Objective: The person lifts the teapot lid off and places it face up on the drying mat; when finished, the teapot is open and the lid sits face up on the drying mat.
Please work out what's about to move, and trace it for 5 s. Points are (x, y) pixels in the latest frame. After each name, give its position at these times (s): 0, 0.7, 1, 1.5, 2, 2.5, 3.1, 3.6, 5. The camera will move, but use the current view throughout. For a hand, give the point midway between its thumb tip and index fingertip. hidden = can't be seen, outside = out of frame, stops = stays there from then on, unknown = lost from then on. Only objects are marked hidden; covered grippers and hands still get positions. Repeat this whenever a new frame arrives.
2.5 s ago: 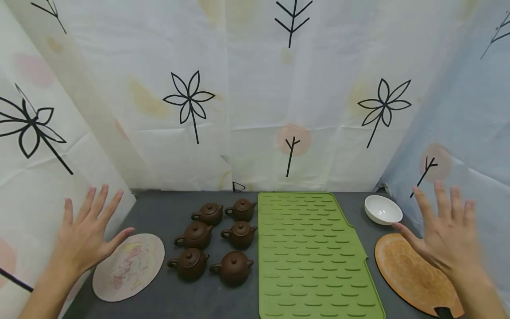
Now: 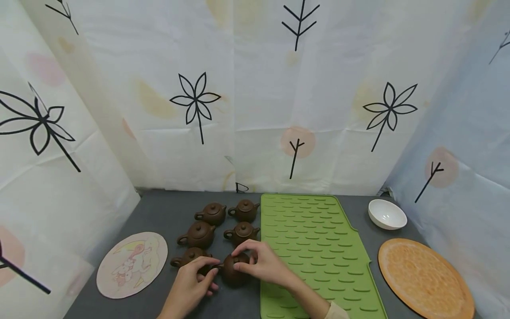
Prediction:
brown clay teapot lid: (236, 261) (237, 262) (244, 250) (271, 228) (279, 230) (277, 237) (274, 239) stops
left hand: (218, 268) (220, 268) (220, 269) (219, 269) (219, 269) (219, 269) (219, 269) (221, 269) (225, 235)
right hand: (230, 263) (234, 261) (245, 251) (270, 225) (275, 231) (273, 237) (273, 239) (274, 236) (254, 224)

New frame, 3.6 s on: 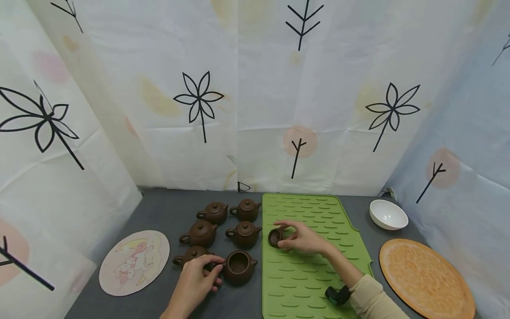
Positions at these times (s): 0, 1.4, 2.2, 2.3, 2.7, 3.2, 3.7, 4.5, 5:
brown clay teapot lid: (245, 229) (245, 229) (244, 229) (244, 229) (244, 229) (245, 226) (267, 215) (300, 218) (306, 230)
left hand: (223, 268) (227, 234) (231, 232) stops
right hand: (276, 235) (256, 223) (242, 227) (242, 227) (242, 228) (245, 225) (266, 212) (296, 220) (305, 229)

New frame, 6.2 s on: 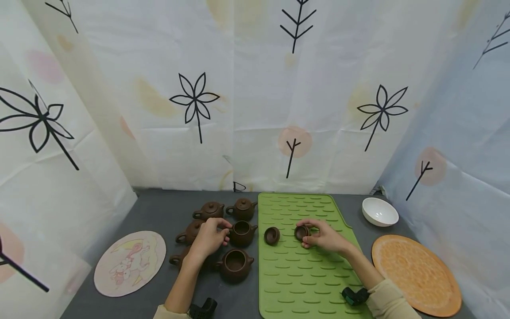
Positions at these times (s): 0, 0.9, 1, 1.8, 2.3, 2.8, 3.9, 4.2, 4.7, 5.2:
left hand: (228, 232) (229, 232) (228, 232) (228, 231) (225, 230) (223, 221) (231, 203) (230, 205) stops
right hand: (300, 234) (297, 238) (297, 238) (302, 234) (302, 224) (282, 214) (244, 200) (241, 202) (242, 202) (244, 199)

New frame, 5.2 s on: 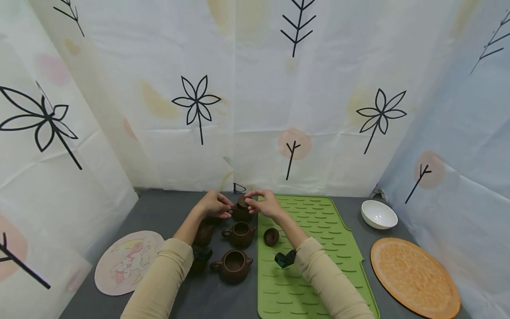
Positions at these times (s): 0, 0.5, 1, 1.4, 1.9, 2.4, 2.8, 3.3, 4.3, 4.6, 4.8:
brown clay teapot lid: (244, 202) (262, 193) (292, 199) (309, 207) (323, 222) (326, 239) (330, 240) stops
left hand: (230, 208) (230, 209) (231, 208) (230, 207) (230, 206) (229, 207) (228, 208) (225, 210) (215, 210) stops
right hand: (244, 200) (263, 193) (292, 195) (308, 206) (322, 223) (325, 239) (330, 239) stops

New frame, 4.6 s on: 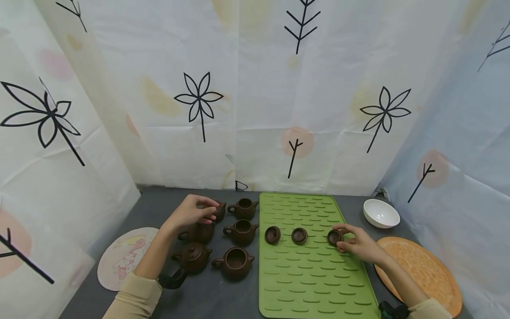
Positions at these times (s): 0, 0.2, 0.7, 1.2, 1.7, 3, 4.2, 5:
left hand: (215, 209) (214, 209) (203, 209) (194, 215) (189, 223) (177, 250) (178, 254) (177, 255)
right hand: (335, 237) (335, 237) (336, 234) (334, 223) (309, 215) (225, 228) (189, 251) (194, 248)

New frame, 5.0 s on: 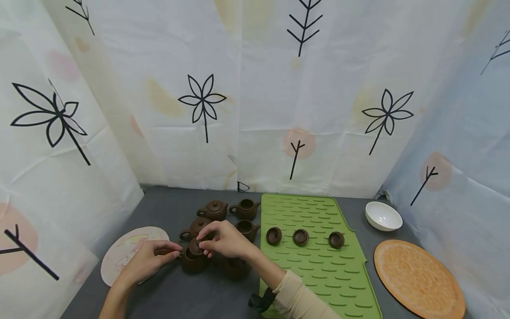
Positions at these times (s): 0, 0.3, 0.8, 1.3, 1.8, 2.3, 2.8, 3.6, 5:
brown clay teapot lid: (195, 247) (207, 239) (239, 230) (267, 219) (298, 208) (323, 208) (331, 215) (328, 218) (328, 220)
left hand: (179, 254) (180, 254) (179, 254) (179, 254) (179, 254) (179, 254) (179, 254) (179, 254) (200, 216)
right hand: (196, 247) (208, 239) (239, 227) (266, 215) (295, 208) (321, 208) (330, 214) (328, 217) (295, 196)

